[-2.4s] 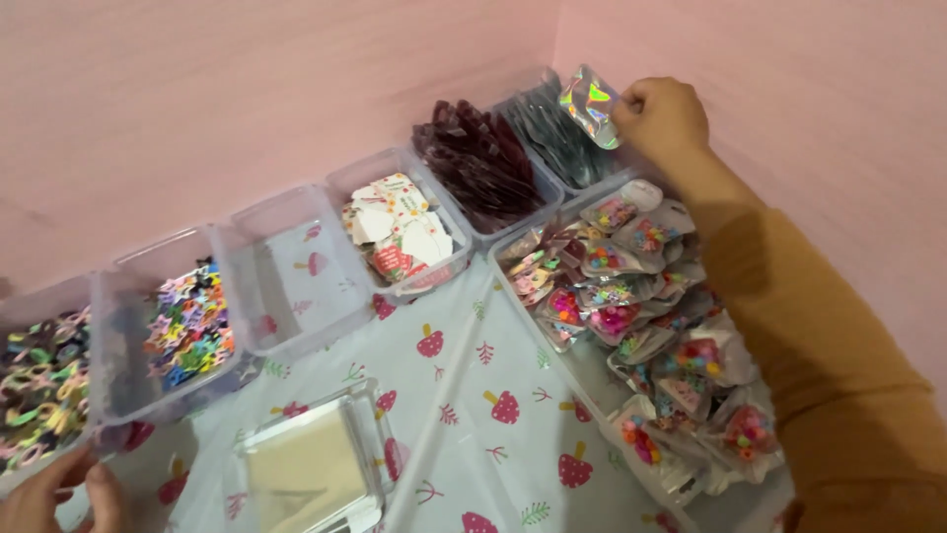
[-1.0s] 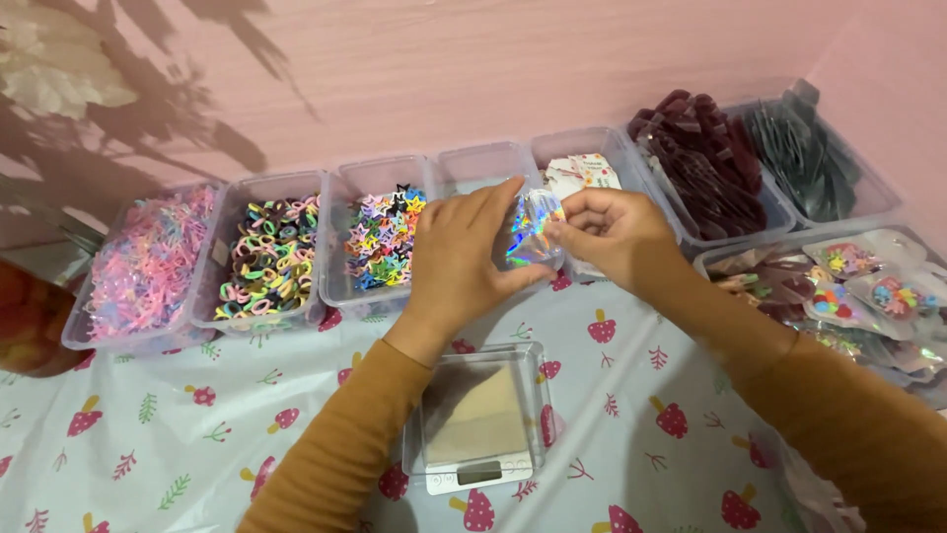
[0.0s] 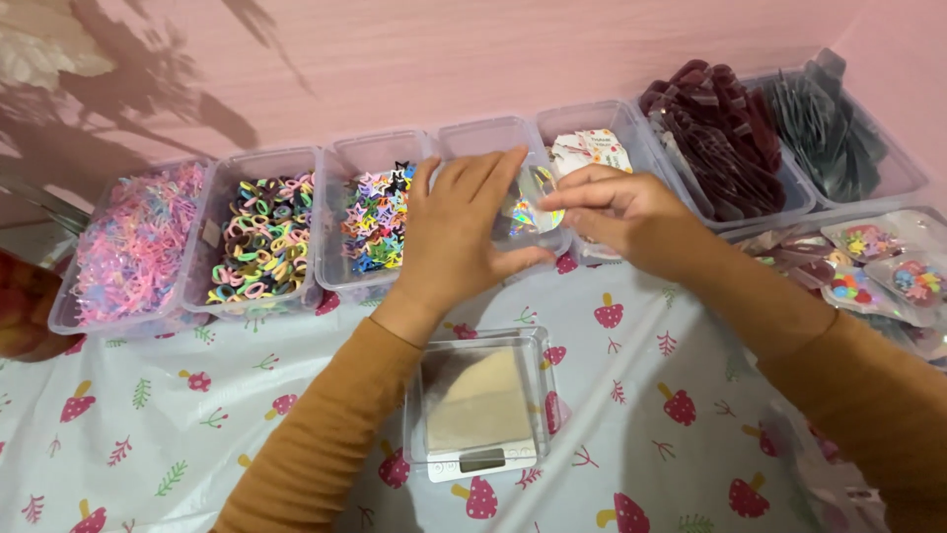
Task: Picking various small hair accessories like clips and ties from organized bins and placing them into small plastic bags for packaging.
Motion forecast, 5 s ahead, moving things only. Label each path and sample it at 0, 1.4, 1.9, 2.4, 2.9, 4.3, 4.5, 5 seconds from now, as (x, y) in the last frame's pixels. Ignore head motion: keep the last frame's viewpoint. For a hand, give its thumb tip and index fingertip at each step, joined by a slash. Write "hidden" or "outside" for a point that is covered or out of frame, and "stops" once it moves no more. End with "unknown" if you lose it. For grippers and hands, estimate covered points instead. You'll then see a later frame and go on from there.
holographic plastic bag: (530, 206) (488, 191) (481, 193) (483, 194) (485, 191) (283, 213) (302, 255) (316, 267)
small red and white card: hidden hidden hidden hidden (571, 169) (282, 236) (295, 274) (305, 285)
left hand: (544, 252)/(523, 149) (507, 219)/(476, 156) (508, 222)/(473, 162) (507, 222)/(472, 162) (506, 218)/(475, 164) (319, 221)/(262, 192) (340, 262)/(278, 223) (355, 280)/(290, 236)
right hand: (570, 221)/(543, 207) (584, 129)/(559, 134) (604, 182)/(590, 174) (590, 235)/(576, 209) (574, 168)/(579, 161) (422, 206)/(414, 202) (388, 237)/(386, 236) (397, 252)/(401, 245)

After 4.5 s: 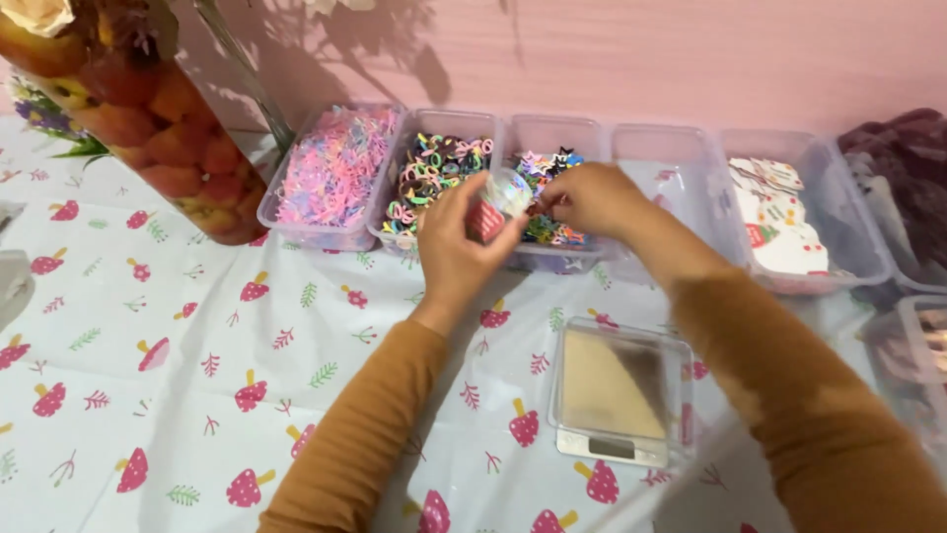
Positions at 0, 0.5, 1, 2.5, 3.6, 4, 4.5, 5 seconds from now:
holographic plastic bag: (497, 206) (502, 220) (521, 221) (513, 224) (514, 229) (517, 230) (515, 236) (518, 228)
small red and white card: (485, 222) (488, 234) (506, 234) stops
orange star hair clip: hidden hidden hidden hidden hidden (548, 193) (513, 234) (508, 244)
left hand: (526, 221)/(488, 171) (531, 242)/(491, 186) (548, 246)/(505, 185) (543, 238)/(501, 193) stops
right hand: (550, 212)/(546, 211) (550, 230)/(553, 224) (557, 209)/(545, 206) (564, 194)/(559, 199) (566, 208)/(560, 203) (563, 190)/(555, 181) (531, 225)/(527, 208) (543, 175)/(542, 166)

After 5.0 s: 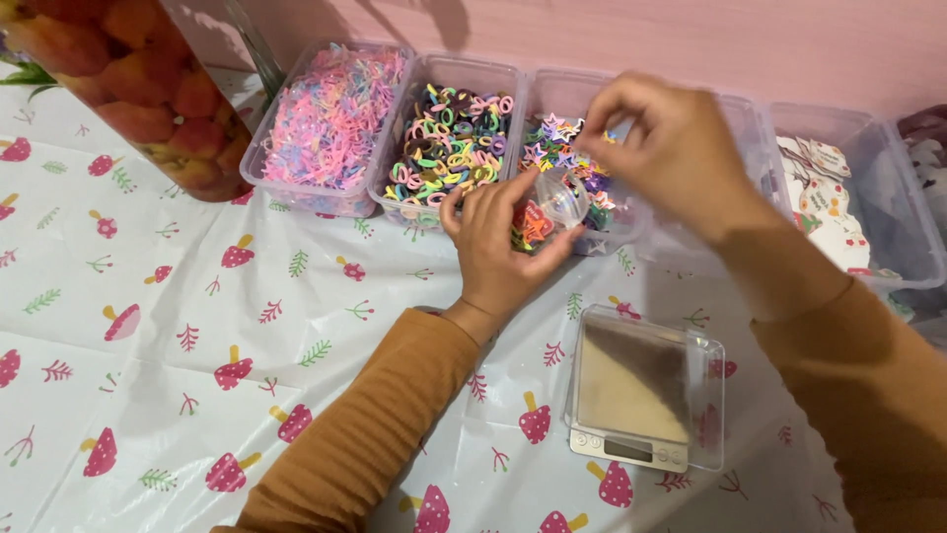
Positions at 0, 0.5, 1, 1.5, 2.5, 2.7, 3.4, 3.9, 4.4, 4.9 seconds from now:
blue star hair clip: hidden hidden hidden hidden (608, 145) (586, 188) (534, 233) stops
right hand: (581, 149)/(583, 138) (577, 193)/(585, 190) (578, 201)/(584, 199) (581, 204)/(582, 201) (610, 147)/(593, 139) (593, 181)/(579, 177) (565, 214)/(555, 179) (587, 196)/(583, 194) (585, 187)/(584, 189) (577, 208)/(577, 204)

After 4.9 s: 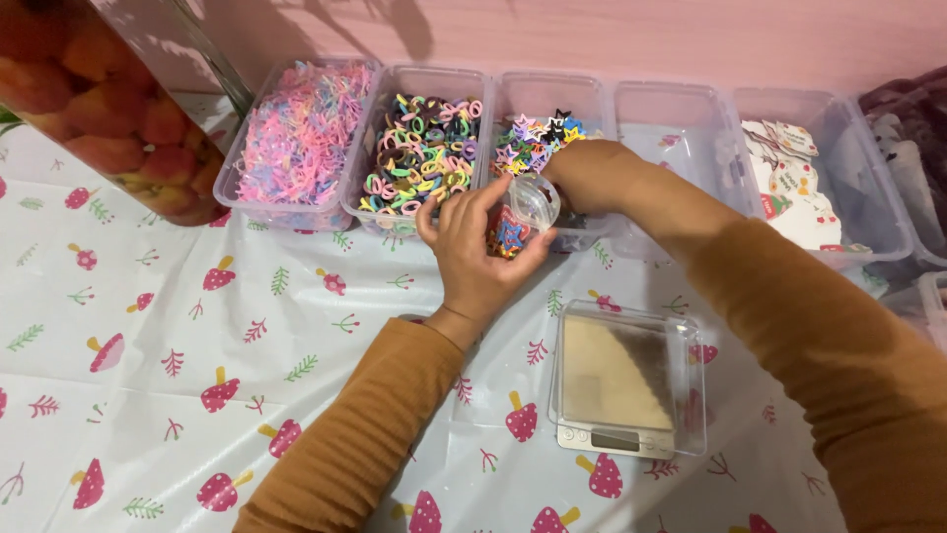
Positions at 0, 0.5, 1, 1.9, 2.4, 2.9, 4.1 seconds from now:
holographic plastic bag: (691, 167) (691, 167) (691, 167) (637, 106) outside hidden hidden
right hand: (555, 206)/(556, 203) (554, 213)/(552, 204) (560, 190)/(551, 189) (684, 108)/(675, 69) outside outside (570, 148)/(564, 155)

